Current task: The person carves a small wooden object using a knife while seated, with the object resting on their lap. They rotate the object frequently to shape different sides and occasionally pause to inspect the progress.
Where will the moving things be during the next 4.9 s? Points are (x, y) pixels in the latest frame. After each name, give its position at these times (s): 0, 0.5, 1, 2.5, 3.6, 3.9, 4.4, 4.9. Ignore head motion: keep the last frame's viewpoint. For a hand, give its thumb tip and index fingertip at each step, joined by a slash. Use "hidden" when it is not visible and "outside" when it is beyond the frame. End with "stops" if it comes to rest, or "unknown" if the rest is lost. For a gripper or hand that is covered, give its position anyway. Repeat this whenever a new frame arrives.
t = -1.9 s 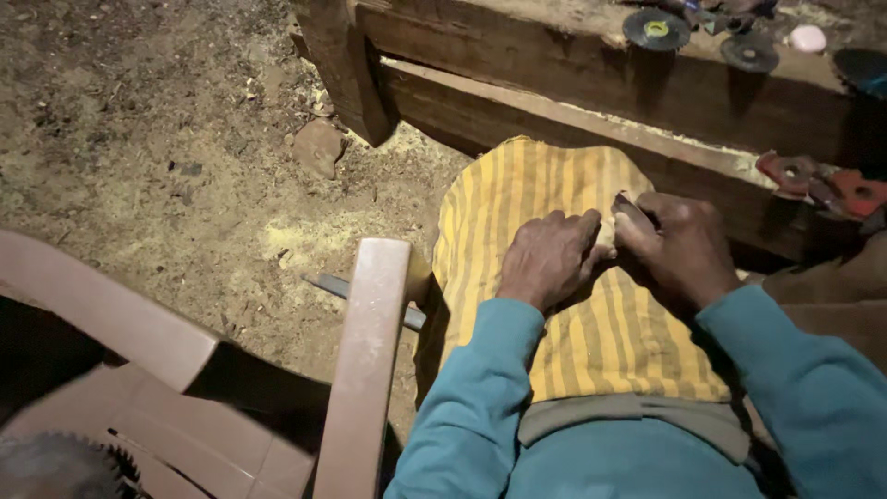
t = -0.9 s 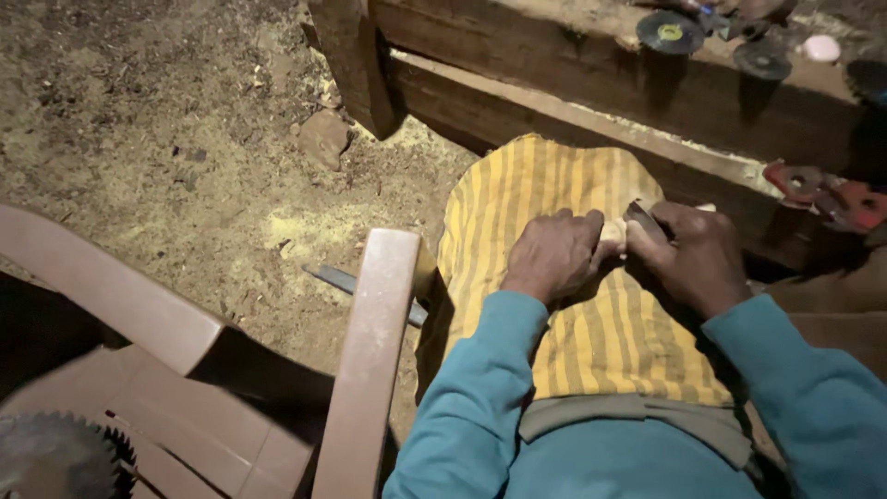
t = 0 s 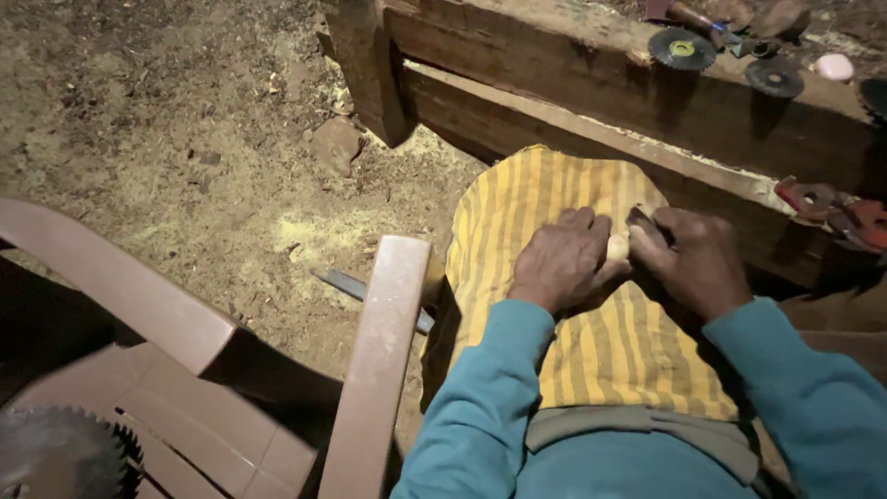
folded piece of sandpaper: (646, 227) (654, 234) (647, 225) (655, 233) (653, 232) (645, 221) (657, 236) (708, 223)
right hand: (635, 230)/(650, 225) (643, 235)/(654, 234) (636, 231)/(649, 235) (642, 235)/(656, 228) (641, 238)/(658, 237) (634, 227)/(654, 224) (642, 240)/(659, 220) (702, 219)/(697, 218)

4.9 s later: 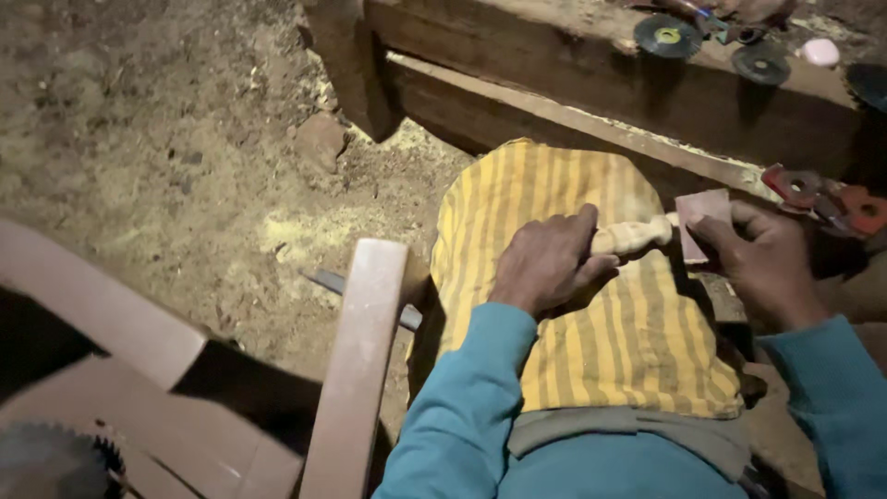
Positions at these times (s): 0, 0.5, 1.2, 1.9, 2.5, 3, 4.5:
turned wooden spindle: (596, 244) (567, 155) (612, 156) (624, 155) (628, 160) (631, 164) (610, 201)
folded piece of sandpaper: (704, 225) (725, 207) (686, 221) stops
left hand: (617, 262)/(584, 234) (565, 155)/(572, 171) (580, 143)/(633, 160) (617, 156)/(628, 156) (640, 159)/(635, 151) (624, 154)/(643, 165) (589, 151)/(628, 174)
right hand: (698, 221)/(692, 219) (726, 203)/(709, 210) (690, 209)/(668, 207) stops

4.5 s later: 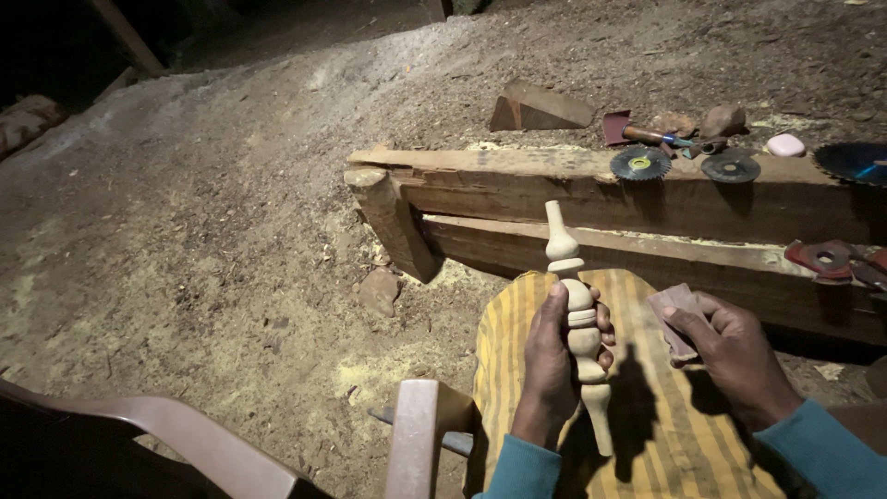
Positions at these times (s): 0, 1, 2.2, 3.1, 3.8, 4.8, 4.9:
turned wooden spindle: (582, 323) (569, 307) (591, 356) (575, 358) (576, 360) (569, 351) (572, 344)
folded piece of sandpaper: (679, 322) (659, 347) (624, 328) (590, 341) (592, 336) (591, 338) (585, 313)
left hand: (551, 285)/(593, 296) (523, 288)/(548, 267) (578, 360)/(558, 335) (584, 374)/(563, 354) (578, 366)/(565, 357) (573, 358)/(556, 338) (577, 360)/(558, 335)
right hand: (673, 312)/(659, 311) (655, 330)/(628, 343) (620, 324)/(625, 320) (584, 333)/(615, 334) (584, 336)/(618, 339) (580, 340)/(605, 338) (580, 317)/(610, 327)

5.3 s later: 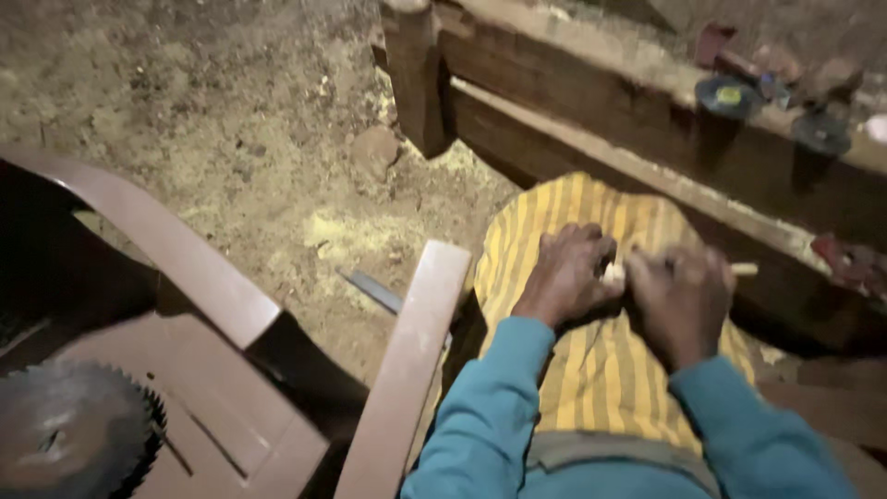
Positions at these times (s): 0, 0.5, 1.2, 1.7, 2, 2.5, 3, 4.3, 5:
left hand: (621, 287)/(611, 257) (622, 285)/(610, 267) (618, 289)/(604, 270) (622, 290)/(608, 270) (620, 287)/(610, 264) (614, 283)/(600, 270) (618, 292)/(605, 267) (613, 297)/(601, 272) (617, 289)/(607, 267)
right hand: (631, 257)/(655, 269) (633, 250)/(658, 271) (626, 261)/(653, 269) (632, 251)/(654, 266) (628, 256)/(637, 263) (627, 270)/(634, 273) (623, 261)/(648, 268) (625, 276)/(640, 282) (628, 251)/(653, 265)

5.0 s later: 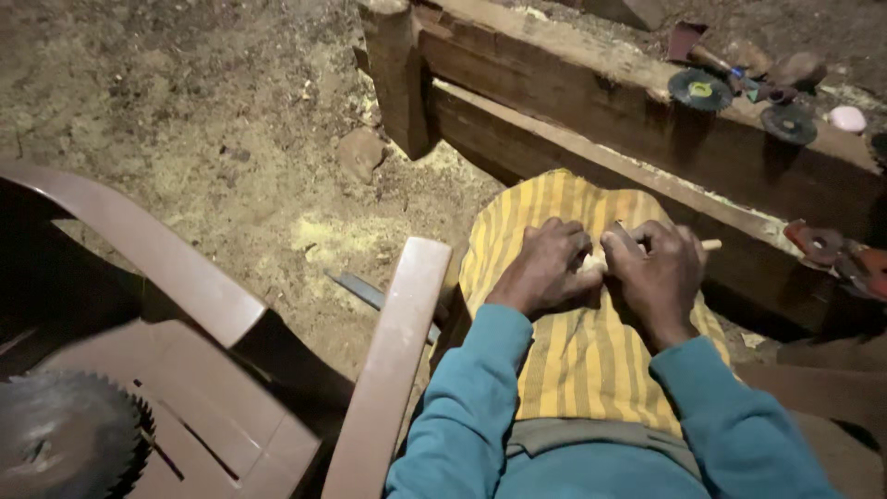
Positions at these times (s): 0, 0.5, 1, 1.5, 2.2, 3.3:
turned wooden spindle: (596, 263) (591, 265) (594, 258) (582, 188) (614, 186) (615, 195)
folded piece of sandpaper: (619, 238) (616, 256) (619, 240) (712, 238) (663, 227) (643, 192)
left hand: (598, 276)/(588, 256) (595, 278)/(586, 255) (592, 277)/(584, 255) (574, 213)/(576, 219) (587, 161)/(629, 183) (582, 172)/(620, 190)
right hand: (607, 239)/(632, 252) (601, 256)/(622, 270) (608, 235)/(629, 251) (709, 216)/(701, 228) (674, 228)/(673, 204) (646, 200)/(653, 194)

